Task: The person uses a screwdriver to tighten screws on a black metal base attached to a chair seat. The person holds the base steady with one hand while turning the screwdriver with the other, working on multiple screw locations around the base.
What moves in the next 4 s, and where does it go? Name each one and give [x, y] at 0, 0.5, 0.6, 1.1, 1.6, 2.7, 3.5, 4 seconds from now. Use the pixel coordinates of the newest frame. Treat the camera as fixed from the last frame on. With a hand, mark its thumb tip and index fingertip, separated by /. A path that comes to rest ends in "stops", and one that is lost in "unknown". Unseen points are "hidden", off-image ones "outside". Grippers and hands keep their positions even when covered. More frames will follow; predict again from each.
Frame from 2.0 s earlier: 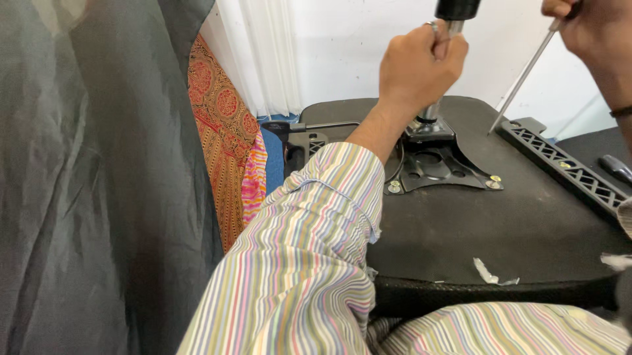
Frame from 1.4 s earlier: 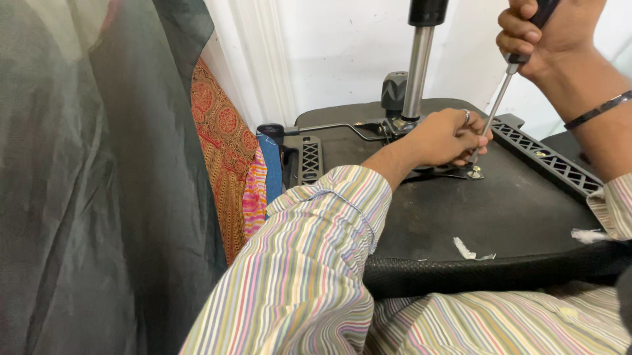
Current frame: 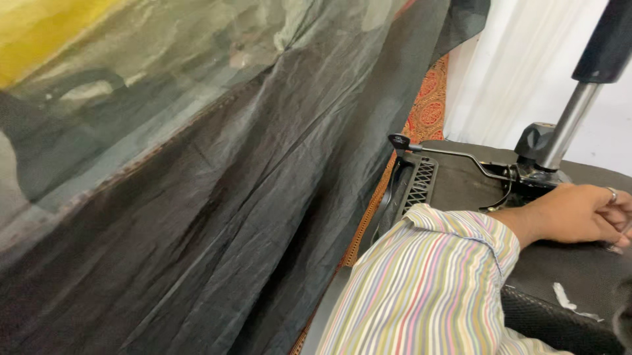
left hand: [619, 239]/[621, 216] [622, 230]/[612, 217] [628, 230]/[620, 212] outside outside outside outside outside

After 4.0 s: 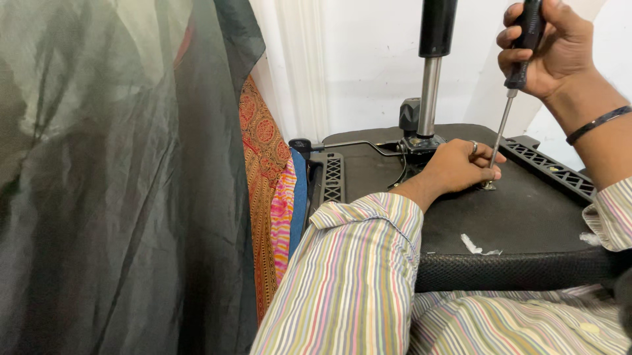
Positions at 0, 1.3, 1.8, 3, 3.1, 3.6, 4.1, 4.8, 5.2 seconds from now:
black-handled screwdriver: [512, 94] [511, 94] [503, 97] [506, 91] [508, 91] [503, 96] [506, 98] [505, 99] [503, 104]
left hand: [496, 177]/[498, 162] [502, 179]/[501, 165] [497, 175]/[499, 164] [498, 175]/[498, 163] [500, 176]/[500, 163] [496, 177]/[492, 175] [501, 175]/[485, 178] [500, 174]/[498, 174] [498, 190]/[492, 178]
right hand: [543, 4]/[536, 20] [544, 4]/[528, 25] [528, 5]/[515, 23] [525, 16]/[525, 41] [530, 11]/[523, 37] [523, 5]/[508, 16] [529, 6]/[520, 10] [521, 4]/[512, 18] [536, 3]/[514, 19]

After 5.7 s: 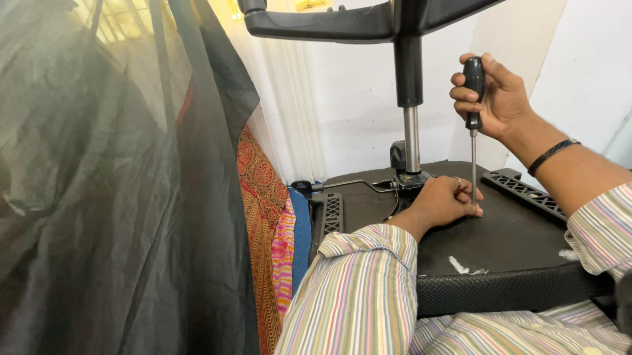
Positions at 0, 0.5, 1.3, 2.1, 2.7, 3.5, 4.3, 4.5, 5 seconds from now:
left hand: [480, 214]/[473, 204] [481, 216]/[476, 203] [481, 213]/[473, 201] [480, 193]/[471, 197] [480, 196]/[474, 195] [481, 197]/[470, 202] [487, 205]/[460, 205] [485, 206]/[469, 206] [479, 208]/[464, 206]
right hand: [486, 54]/[468, 61] [497, 48]/[479, 63] [492, 60]/[475, 61] [491, 49]/[471, 66] [495, 53]/[477, 65] [486, 53]/[479, 60] [499, 58]/[483, 58] [491, 58]/[489, 62] [497, 55]/[479, 59]

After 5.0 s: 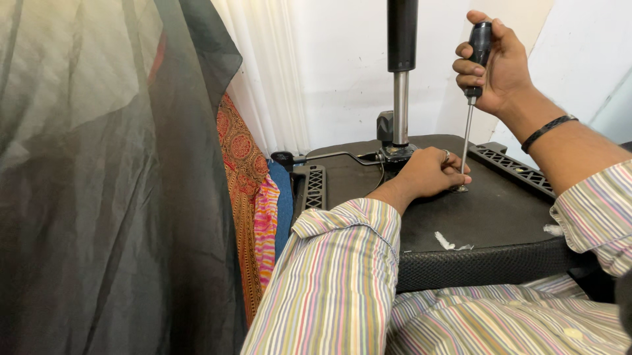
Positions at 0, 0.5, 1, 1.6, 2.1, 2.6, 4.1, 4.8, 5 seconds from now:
left hand: [465, 182]/[450, 181] [467, 180]/[462, 173] [469, 178]/[464, 174] [467, 178]/[464, 174] [472, 182]/[467, 176] [474, 183]/[464, 181] [465, 183]/[466, 174] [466, 186]/[460, 171] [464, 187]/[460, 169]
right hand: [493, 20]/[474, 24] [485, 23]/[476, 23] [482, 24]/[467, 26] [486, 22]/[470, 23] [480, 22]/[460, 23] [479, 25]/[474, 24] [473, 25]/[473, 17] [477, 24]/[457, 20] [478, 27]/[464, 24]

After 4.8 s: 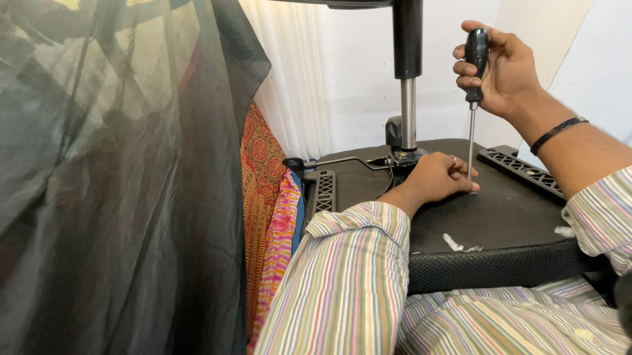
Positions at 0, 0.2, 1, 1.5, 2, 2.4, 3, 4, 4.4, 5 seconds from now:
black-handled screwdriver: [473, 106] [475, 105] [487, 106] [478, 103] [472, 106] [472, 105] [479, 106] stops
left hand: [477, 191]/[471, 175] [475, 192]/[471, 174] [484, 194]/[472, 185] [479, 171]/[469, 175] [477, 170]/[469, 177] [480, 171]/[479, 174] [486, 174]/[472, 182] [479, 175]/[478, 173] [484, 176]/[481, 172] [474, 175]/[476, 173]
right hand: [489, 30]/[469, 27] [490, 34]/[476, 31] [497, 29]/[490, 43] [494, 25]/[480, 34] [488, 25]/[469, 30] [490, 22]/[469, 25] [489, 20]/[475, 24] [505, 24]/[487, 30] [502, 28]/[493, 41] [494, 29]/[485, 30]

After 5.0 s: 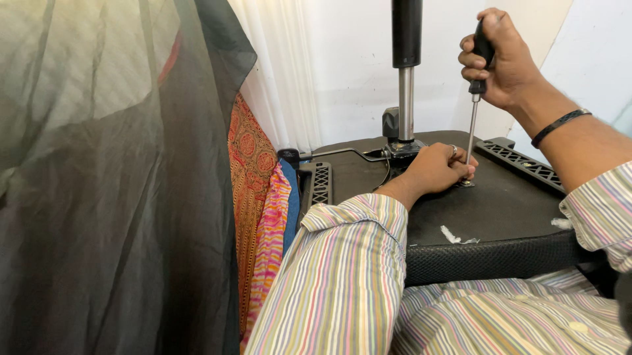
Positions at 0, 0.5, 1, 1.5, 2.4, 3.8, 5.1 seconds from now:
left hand: [469, 169]/[471, 167] [471, 170]/[471, 162] [473, 173]/[474, 163] [471, 175]/[469, 164] [474, 176]/[471, 169] [471, 185]/[471, 172] [474, 170]/[468, 171]
right hand: [490, 19]/[481, 21] [488, 16]/[471, 17] [498, 13]/[483, 17] [498, 18]/[486, 23] [486, 25]/[483, 21] [482, 19]/[483, 29] [491, 27]/[470, 28]

